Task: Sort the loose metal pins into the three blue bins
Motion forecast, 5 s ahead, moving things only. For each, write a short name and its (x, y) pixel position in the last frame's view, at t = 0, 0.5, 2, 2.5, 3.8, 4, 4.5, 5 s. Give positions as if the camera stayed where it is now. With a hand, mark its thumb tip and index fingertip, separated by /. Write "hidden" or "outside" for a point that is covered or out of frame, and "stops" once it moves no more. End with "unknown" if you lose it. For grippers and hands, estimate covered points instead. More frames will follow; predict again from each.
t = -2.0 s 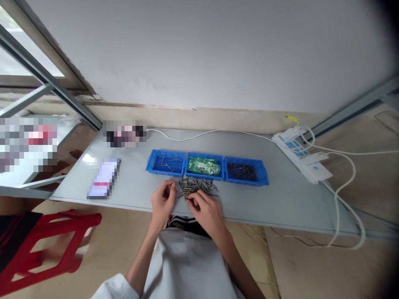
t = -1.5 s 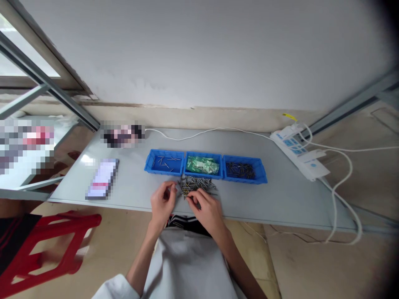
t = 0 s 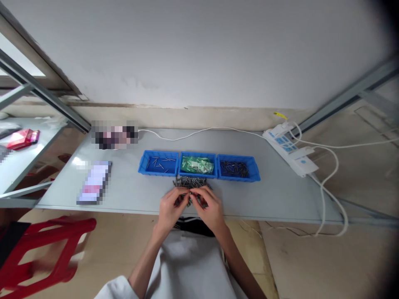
small metal pin: hidden hidden (187, 202) (185, 200) (191, 188) (192, 189) (193, 189) (159, 161)
left hand: (186, 194)/(189, 194) (186, 194)/(188, 193) (173, 189)/(176, 189) (174, 191)/(177, 190) (187, 187)/(188, 188) (187, 189)/(188, 190) (191, 191)/(192, 191) (159, 163)/(159, 162)
right hand: (193, 195)/(190, 192) (193, 195)/(189, 192) (190, 203)/(192, 206) (189, 200)/(188, 204) (197, 191)/(193, 190) (196, 191)/(191, 191) (196, 192)/(192, 192) (192, 195)/(188, 194)

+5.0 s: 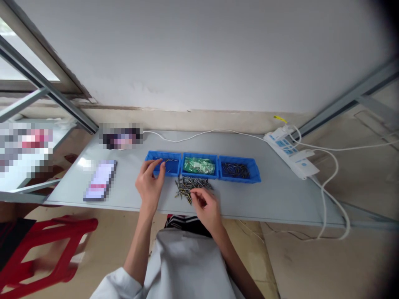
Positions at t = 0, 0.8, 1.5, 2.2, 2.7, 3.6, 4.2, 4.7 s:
small metal pin: hidden hidden (185, 203) (187, 200) (187, 200) (196, 194) (195, 189) (194, 189)
left hand: (162, 163)/(162, 161) (179, 189)/(181, 190) (178, 190)/(181, 191) (163, 164)/(164, 163) (162, 164)/(165, 164) (187, 188)/(188, 190) (193, 189)/(194, 191) (193, 190)/(194, 191)
right hand: (193, 194)/(190, 194) (195, 198)/(195, 205) (187, 204)/(188, 208) (190, 202)/(189, 202) (191, 201)/(188, 200) (200, 200)/(196, 196) (198, 192)/(195, 187) (198, 192)/(195, 189)

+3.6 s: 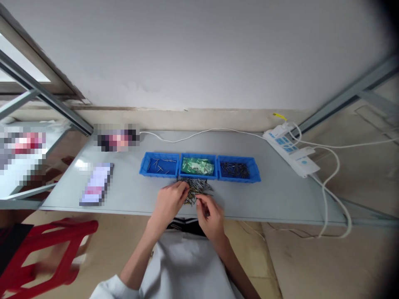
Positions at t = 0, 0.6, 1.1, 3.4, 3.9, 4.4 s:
left hand: (186, 189)/(187, 191) (192, 191)/(192, 193) (191, 192)/(192, 192) (179, 185)/(185, 188) (179, 185)/(185, 188) (174, 185)/(179, 188)
right hand: (199, 201)/(195, 197) (197, 193)/(193, 189) (196, 193)/(193, 191) unknown

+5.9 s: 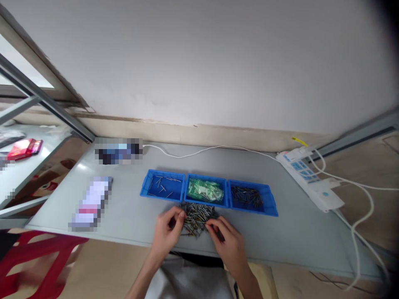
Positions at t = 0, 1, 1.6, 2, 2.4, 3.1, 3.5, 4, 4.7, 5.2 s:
small metal pin: (206, 223) (205, 222) (199, 218) (197, 218) (195, 222) hidden hidden hidden hidden hidden
small metal pin: hidden hidden hidden hidden hidden hidden (205, 226) (200, 220) (193, 226) (198, 222)
left hand: (184, 212)/(184, 223) (195, 226)/(199, 217) (196, 222)/(199, 220) (196, 223)/(197, 223) (195, 224)/(198, 223) (189, 217)/(193, 219) (189, 217)/(193, 219) (195, 225)/(198, 217) (195, 227)/(197, 225) (195, 225)/(194, 227)
right hand: (209, 225)/(207, 227) (209, 226)/(208, 228) (205, 225)/(201, 219) (200, 225)/(197, 219) (200, 228)/(195, 224) (215, 227)/(211, 222) (209, 228)/(206, 226) (205, 225)/(201, 225) (197, 230)/(195, 229) (204, 228)/(199, 225)

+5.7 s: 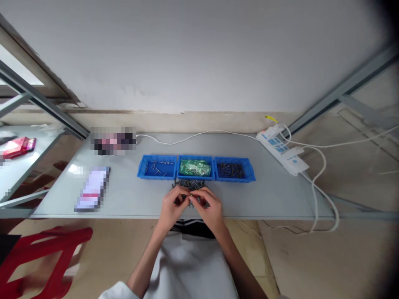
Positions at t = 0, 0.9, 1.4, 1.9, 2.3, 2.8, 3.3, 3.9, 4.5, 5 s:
small metal pin: hidden hidden (202, 194) (192, 192) (189, 192) (193, 192) (191, 193) (190, 193) (190, 193) (228, 171)
left hand: (189, 196)/(188, 199) (186, 191)/(188, 194) (186, 191)/(187, 194) (190, 195)/(192, 194) (188, 194)/(191, 194) (191, 194)/(194, 193) (189, 195)/(193, 194) (189, 194)/(193, 193) (190, 195)/(193, 195) (183, 189)/(187, 190)
right hand: (191, 197)/(190, 197) (202, 198)/(201, 199) (205, 195)/(204, 196) (194, 191)/(194, 194) (192, 193)/(190, 194) (196, 196)/(193, 195) (193, 195)/(191, 194) (193, 196)/(191, 195) (192, 195)/(190, 195) (230, 172)/(230, 169)

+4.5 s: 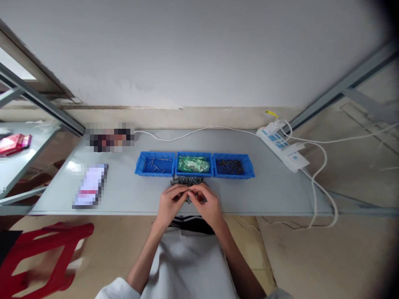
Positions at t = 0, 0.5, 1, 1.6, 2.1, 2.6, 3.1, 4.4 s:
small metal pin: (188, 190) (227, 167) hidden hidden hidden hidden hidden hidden
small metal pin: hidden hidden hidden (188, 188) (188, 186) (189, 188) (192, 188) (229, 159)
left hand: (189, 192)/(191, 192) (182, 186)/(185, 187) (178, 184)/(182, 186) (179, 184)/(183, 186) (180, 185)/(183, 183) (186, 190)/(189, 189) (187, 190)/(188, 190) (181, 186)/(185, 186)
right hand: (190, 192)/(189, 192) (229, 169)/(229, 166) (189, 188)/(187, 189) (190, 188)/(189, 190) (191, 187)/(190, 190) (192, 189)/(191, 191) (196, 188)/(193, 188) (230, 161)/(230, 158)

